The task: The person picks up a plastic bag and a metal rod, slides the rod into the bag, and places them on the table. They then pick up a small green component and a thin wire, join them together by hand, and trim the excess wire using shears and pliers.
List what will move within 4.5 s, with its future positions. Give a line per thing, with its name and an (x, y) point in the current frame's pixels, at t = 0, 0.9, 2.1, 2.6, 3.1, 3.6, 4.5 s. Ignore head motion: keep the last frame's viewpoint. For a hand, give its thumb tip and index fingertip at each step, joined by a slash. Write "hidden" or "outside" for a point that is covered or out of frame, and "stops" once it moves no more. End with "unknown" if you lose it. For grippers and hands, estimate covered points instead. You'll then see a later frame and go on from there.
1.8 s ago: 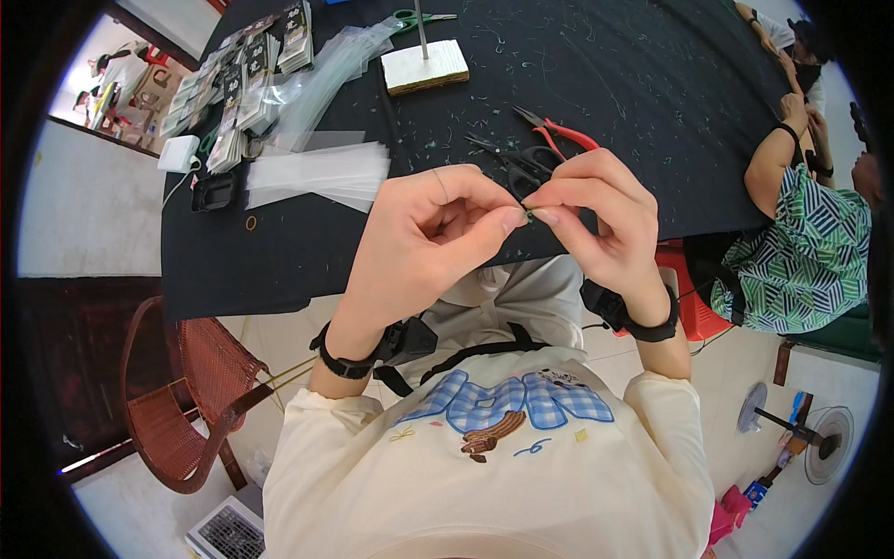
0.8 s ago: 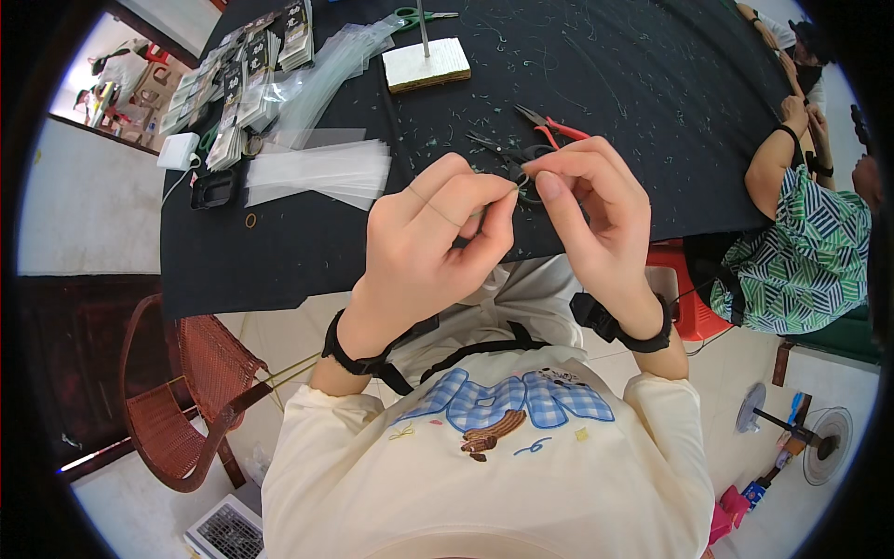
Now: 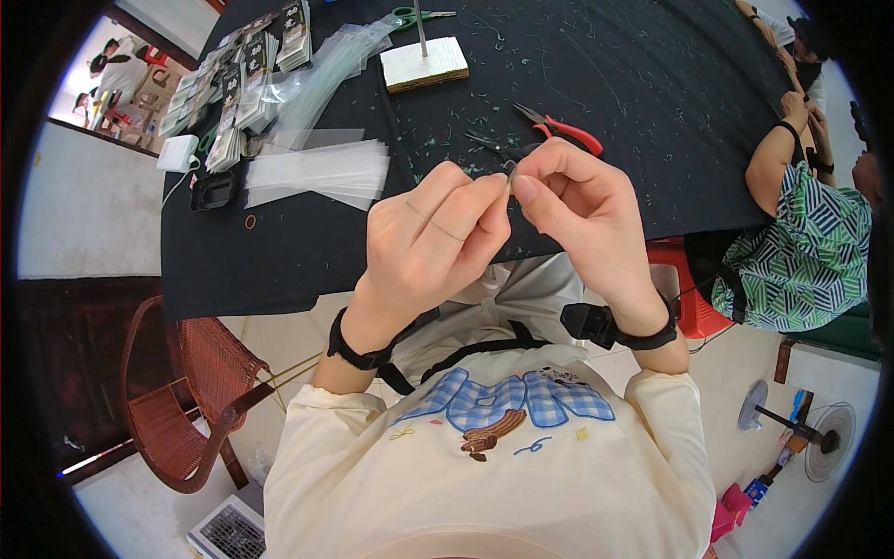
black scissors: (507, 154) (507, 154) (501, 175) (499, 176) (497, 174) (496, 172) (489, 175)
thin green line with small hooks: (508, 173) (484, 168) (470, 132) (470, 139) (465, 139) (462, 139) (455, 137)
left hand: (486, 193)/(492, 182) (470, 184)/(475, 181) (457, 153)/(457, 151) (459, 154)/(460, 159) (457, 151)/(457, 156) (455, 154)/(455, 152) (450, 149)/(450, 155)
right hand: (521, 189)/(515, 184) (568, 148)/(566, 136) (495, 248)/(533, 160) (498, 237)/(530, 158) (500, 236)/(526, 161) (501, 235)/(524, 165) (499, 229)/(511, 177)

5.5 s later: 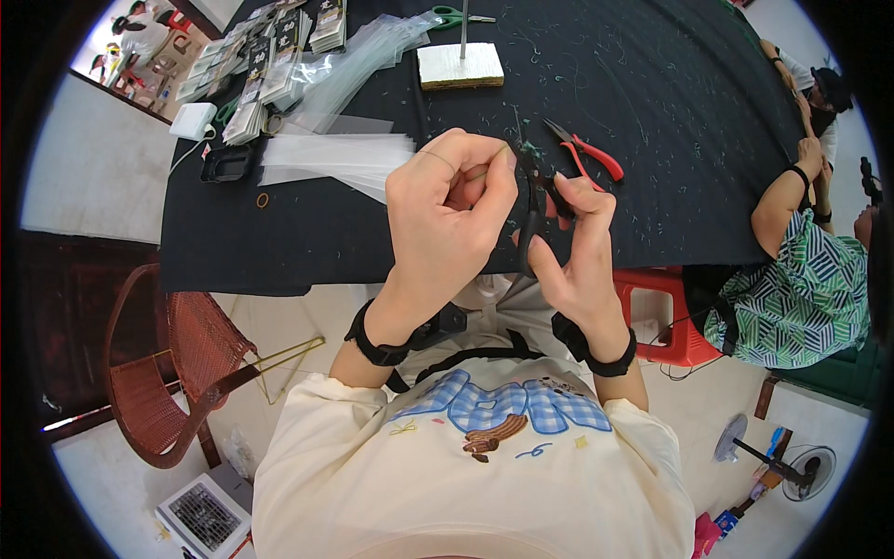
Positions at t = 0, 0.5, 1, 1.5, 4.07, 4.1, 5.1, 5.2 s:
black scissors: (535, 186) (528, 184) (553, 192) (534, 191) (544, 197) (552, 197) (600, 158) (595, 154)
thin green line with small hooks: (507, 147) (503, 145) (512, 149) (506, 151) (504, 155) (506, 154) (526, 181) (525, 179)
left hand: (502, 157)/(502, 163) (499, 155)/(499, 158) (501, 161)/(501, 164) (498, 163)/(499, 170) (493, 165)/(493, 172) (492, 166)/(492, 172) (504, 187)/(524, 176) (502, 184)/(520, 174)
right hand: (523, 244)/(552, 186) (520, 237)/(543, 191) (531, 246)/(569, 186) (517, 252)/(546, 193) (532, 238)/(552, 199) (537, 234)/(556, 197) (533, 204)/(589, 144) (532, 202)/(584, 141)

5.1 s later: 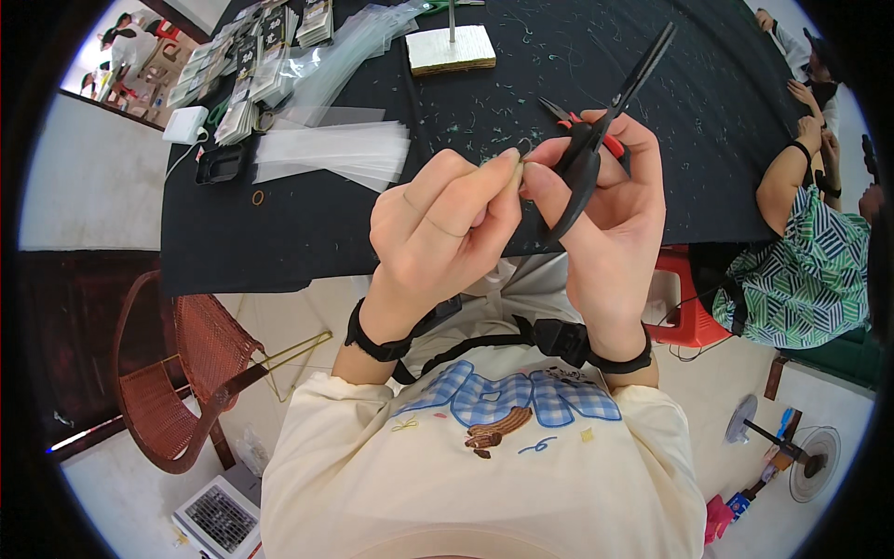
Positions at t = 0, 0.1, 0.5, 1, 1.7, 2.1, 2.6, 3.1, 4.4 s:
black scissors: (598, 131) (592, 127) (585, 125) (540, 137) (528, 168) stops
thin green line with small hooks: (521, 158) (519, 157) (519, 161) (508, 168) (531, 179) (532, 185) (531, 170) (529, 118) outside
left hand: (499, 166)/(517, 152) (496, 163)/(514, 150) (498, 176)/(501, 166) (487, 175)/(487, 174) (509, 187)/(507, 187) (507, 194)/(508, 193) (508, 183)/(509, 180) (509, 134)/(525, 123) (431, 10)/(444, 7)
right hand: (529, 182)/(585, 117) (528, 180)/(580, 114) (526, 172)/(576, 113) (548, 164)/(560, 132) (545, 191)/(551, 153) (547, 188)/(550, 163) (572, 165)/(564, 160) (541, 106)/(531, 121) outside

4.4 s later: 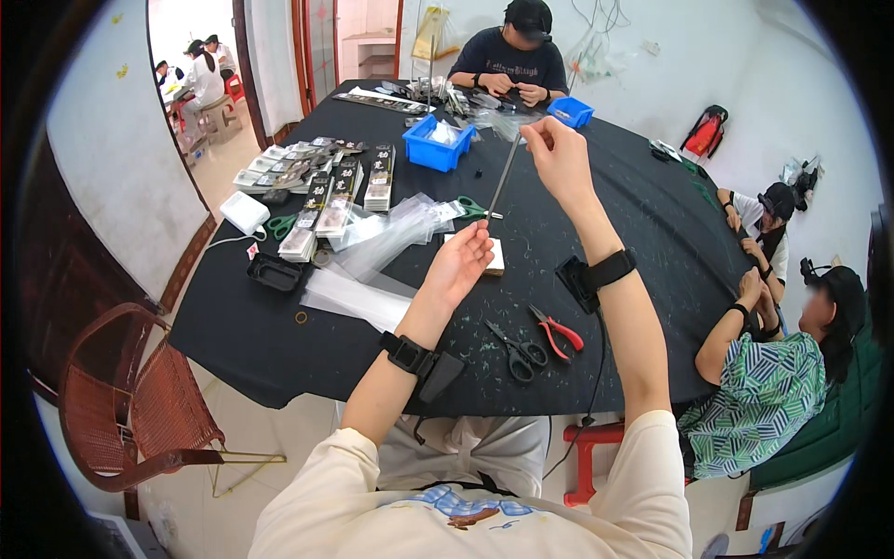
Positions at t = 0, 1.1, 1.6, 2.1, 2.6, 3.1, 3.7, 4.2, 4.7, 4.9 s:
clear narrow plastic bag: hidden hidden (358, 301) (366, 300) (394, 278) (484, 154) (551, 139) (557, 109) (591, 162) (577, 173)
right hand: (525, 128)/(532, 136) (528, 145)/(529, 142) (417, 237)/(419, 225) (400, 290)/(406, 281) (391, 263)/(395, 266) (554, 110)/(531, 107) (546, 118)/(545, 125) (564, 114)/(554, 113) (597, 151)/(567, 151) (577, 170)/(557, 164)

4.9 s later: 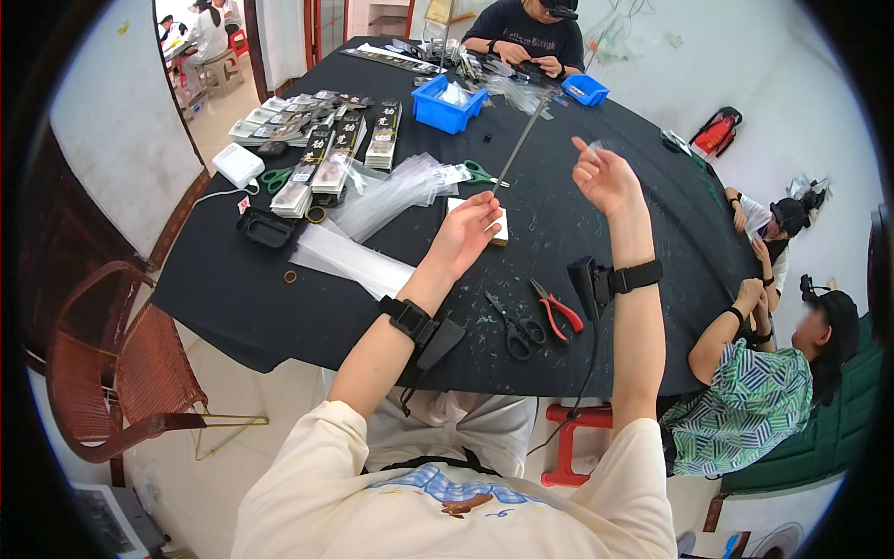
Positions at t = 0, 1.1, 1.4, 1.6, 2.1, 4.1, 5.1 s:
clear narrow plastic bag: (598, 150) (590, 64) (614, 74) (601, 65) (592, 68) (595, 48) (617, 51)
right hand: (595, 146)/(574, 137) (563, 76)/(564, 78) (573, 74)/(571, 68) (573, 74)/(570, 67) (569, 78)/(568, 69) (552, 84)/(560, 82) (551, 84)/(557, 82)

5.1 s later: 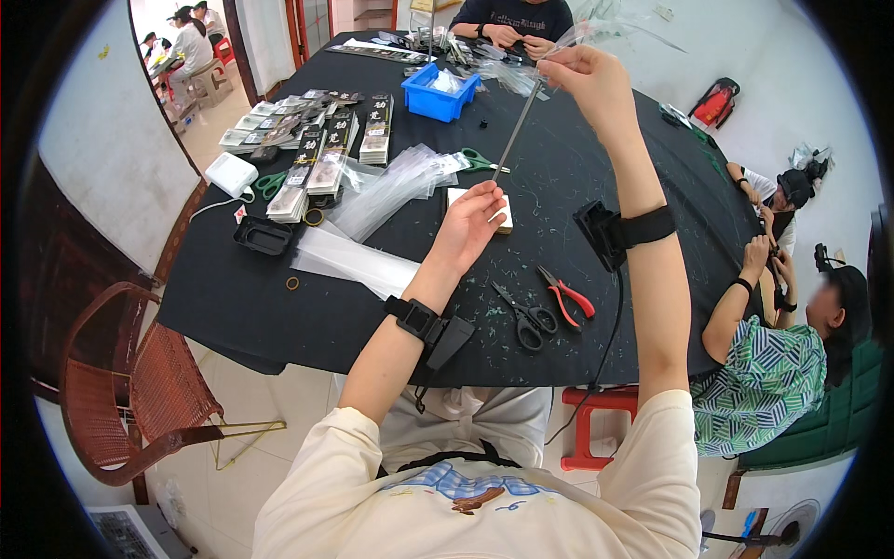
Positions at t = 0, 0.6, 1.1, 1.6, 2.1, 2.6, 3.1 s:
clear narrow plastic bag: (612, 25) (576, 36) (582, 54) (581, 38) (570, 38) (560, 64) (552, 78)
right hand: (544, 64)/(550, 61) (545, 65)/(548, 68) (545, 64)/(546, 67) (546, 60)/(551, 70) (540, 65)/(549, 76) (536, 89)/(546, 91) (521, 129)/(526, 131)

